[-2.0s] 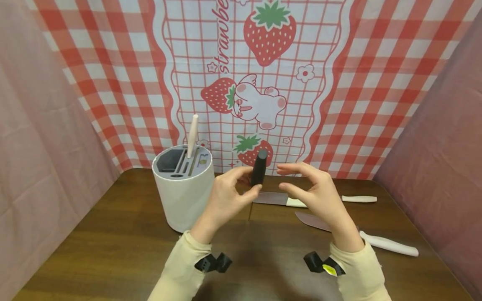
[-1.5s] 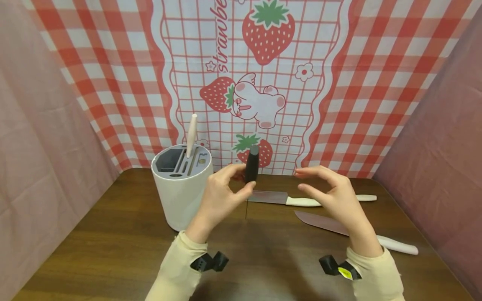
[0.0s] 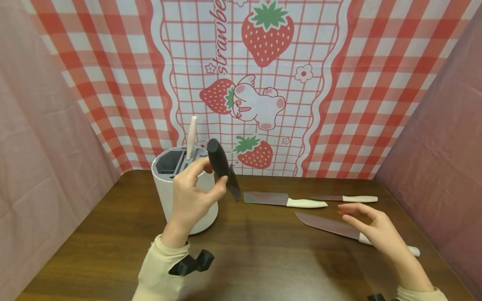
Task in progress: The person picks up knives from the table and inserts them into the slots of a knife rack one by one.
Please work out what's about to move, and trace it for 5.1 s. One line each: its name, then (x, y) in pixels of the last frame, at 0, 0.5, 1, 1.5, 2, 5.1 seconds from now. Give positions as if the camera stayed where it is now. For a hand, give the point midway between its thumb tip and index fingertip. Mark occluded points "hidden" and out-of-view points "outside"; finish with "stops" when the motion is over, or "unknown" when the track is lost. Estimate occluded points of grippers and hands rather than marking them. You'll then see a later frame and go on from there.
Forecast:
black-handled knife: (224, 171) (210, 169) (192, 167) (165, 161) (144, 158) (163, 139)
left hand: (228, 171) (212, 169) (194, 166) (161, 159) (142, 155) (165, 133)
right hand: (344, 212) (349, 223) (359, 229) (370, 234) (377, 240) unknown

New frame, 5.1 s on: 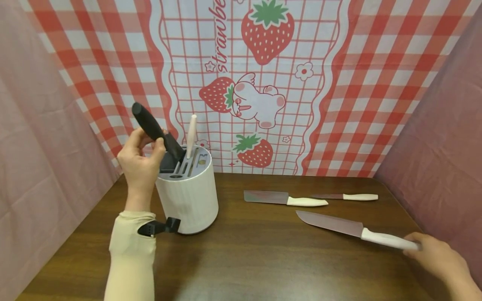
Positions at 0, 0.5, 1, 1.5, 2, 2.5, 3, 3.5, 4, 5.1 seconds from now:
black-handled knife: (163, 138) (164, 134) (172, 132) (175, 136) (178, 138) (179, 137) (181, 138) stops
large white-handled chef's knife: hidden (360, 230) (361, 225) (360, 219) (358, 212) (354, 208) (351, 205) (348, 200) (342, 196) (332, 190)
left hand: (164, 132) (170, 128) (176, 128) (178, 131) (182, 134) (184, 137) (185, 138) (186, 138) (187, 137) (181, 133)

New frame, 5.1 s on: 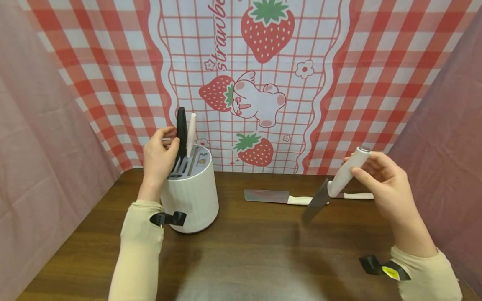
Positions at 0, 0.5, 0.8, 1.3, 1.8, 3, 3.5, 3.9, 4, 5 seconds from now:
large white-handled chef's knife: (332, 189) (322, 187) (313, 189) (304, 193) (294, 196) (268, 207) (266, 208) (265, 209) (265, 209) (260, 205)
left hand: (181, 132) (183, 132) (189, 138) (208, 156) (226, 164) (270, 188) (273, 190) (273, 191) (273, 192) (267, 191)
right hand: (356, 165) (339, 157) (330, 156) (318, 158) (305, 164) (278, 173) (276, 174) stops

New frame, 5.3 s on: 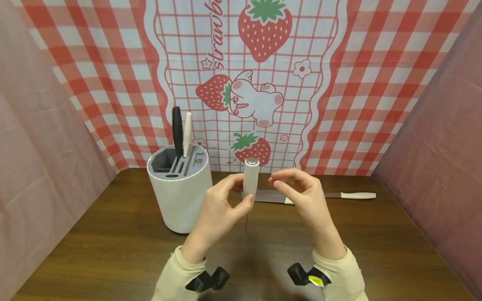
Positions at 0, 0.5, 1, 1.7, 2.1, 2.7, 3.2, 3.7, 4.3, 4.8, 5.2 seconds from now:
large white-handled chef's knife: (248, 199) (237, 192) (228, 184) (214, 174) (202, 167) (181, 160) (168, 157) (157, 153) (145, 150) (133, 149) (132, 148)
left hand: (255, 187) (240, 182) (226, 175) (212, 164) (200, 158) (173, 150) (155, 147) (144, 143) (129, 141) (116, 140) (118, 138)
right hand: (278, 179) (287, 175) (291, 178) (294, 185) (297, 187) (298, 193) (304, 194) (313, 194) (329, 191) (338, 192) (346, 190)

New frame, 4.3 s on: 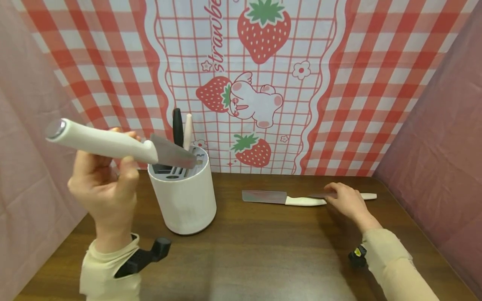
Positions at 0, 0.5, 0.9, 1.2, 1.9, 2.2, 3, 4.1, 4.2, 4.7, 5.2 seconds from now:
large white-handled chef's knife: (145, 151) (133, 150) (133, 149) (137, 151) (149, 150) (154, 151) (162, 153) (168, 155) (168, 155) (171, 154) (173, 154)
small white-handled paring knife: (365, 196) (365, 196) (365, 196) (365, 196) (365, 196) (342, 193) (342, 194) (343, 193) (343, 193) (344, 194) (349, 196)
left hand: (129, 143) (116, 142) (119, 139) (124, 140) (143, 140) (150, 139) (161, 144) (169, 150) (169, 150) (172, 148) (174, 146)
right hand: (329, 192) (339, 193) (347, 190) (350, 190) (356, 195) (357, 197) (363, 200) (369, 204) (369, 205) (369, 205) (373, 204)

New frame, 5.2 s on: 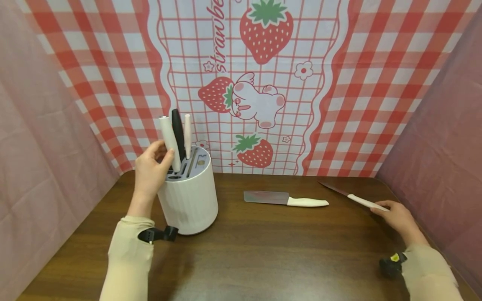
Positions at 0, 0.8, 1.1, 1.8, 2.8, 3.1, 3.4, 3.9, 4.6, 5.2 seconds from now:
small white-handled paring knife: (352, 196) (354, 193) (355, 191) (357, 188) (351, 180) (347, 178) (342, 180) (332, 184) (311, 195) (301, 201)
left hand: (176, 146) (179, 147) (178, 148) (179, 153) (173, 153) (172, 154) (175, 155) (183, 159) (198, 165) (211, 170)
right hand: (376, 205) (379, 199) (379, 196) (381, 185) (373, 169) (367, 165) (358, 164) (344, 165) (324, 172) (309, 177)

